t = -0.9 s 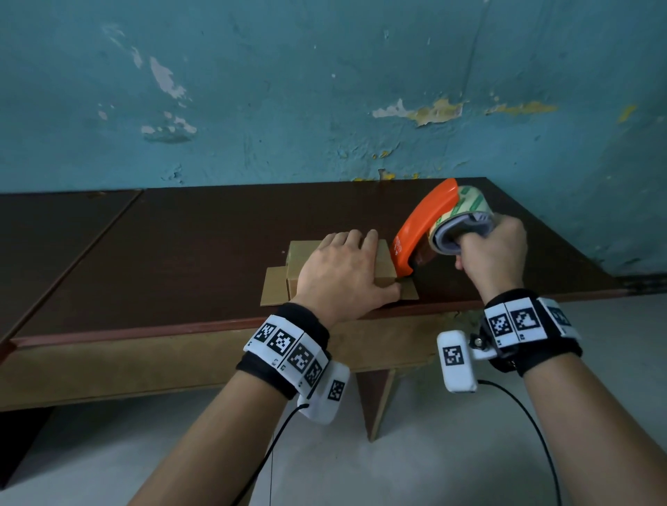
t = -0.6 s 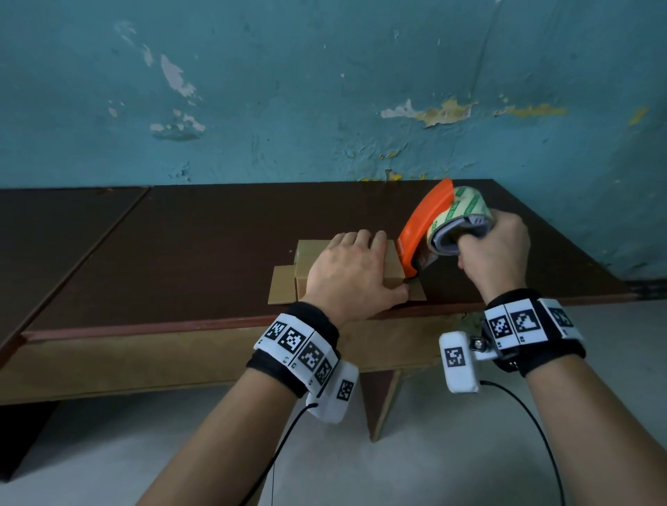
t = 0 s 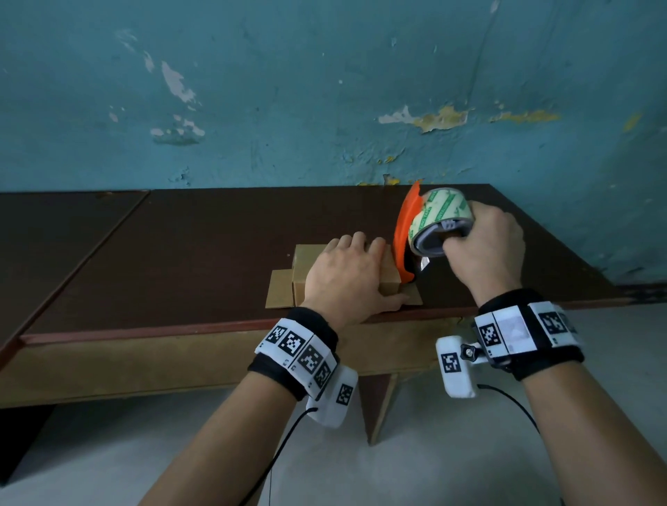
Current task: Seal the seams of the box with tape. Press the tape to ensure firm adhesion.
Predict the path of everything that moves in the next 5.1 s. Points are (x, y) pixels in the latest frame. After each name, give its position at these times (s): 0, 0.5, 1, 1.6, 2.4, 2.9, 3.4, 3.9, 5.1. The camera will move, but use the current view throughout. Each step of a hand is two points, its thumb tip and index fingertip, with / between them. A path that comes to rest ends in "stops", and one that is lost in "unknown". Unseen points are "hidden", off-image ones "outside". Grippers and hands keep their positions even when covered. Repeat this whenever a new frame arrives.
orange tape dispenser with tape roll: (432, 224) (414, 233) (500, 200) (474, 222) (468, 222) stops
right hand: (453, 235)/(456, 215) (430, 237)/(447, 208) (531, 219)/(519, 216) (478, 241)/(474, 250) (439, 248)/(433, 261) (406, 245)/(403, 248) (395, 263)/(405, 250) (393, 264)/(400, 256) (393, 242)/(394, 248)

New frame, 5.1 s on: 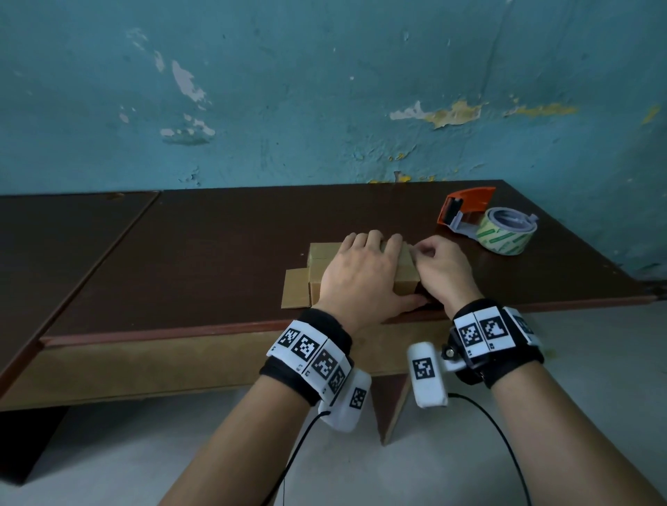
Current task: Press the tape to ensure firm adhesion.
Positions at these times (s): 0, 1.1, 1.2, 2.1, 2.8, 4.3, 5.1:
small brown cardboard box: (363, 271) (363, 268) (362, 270) (362, 272) (366, 265) (369, 251) (368, 257)
left hand: (425, 295)/(399, 232) (323, 228)/(314, 216) (323, 243)/(316, 219) (335, 241)/(323, 217) (302, 223)/(300, 241) (330, 228)/(315, 254) (328, 244)/(325, 229)
right hand: (409, 241)/(410, 246) (401, 223)/(392, 222) (394, 235)/(388, 226) (392, 238)/(381, 232) (454, 224)/(454, 231) (415, 235)/(426, 201) (411, 218)/(425, 226)

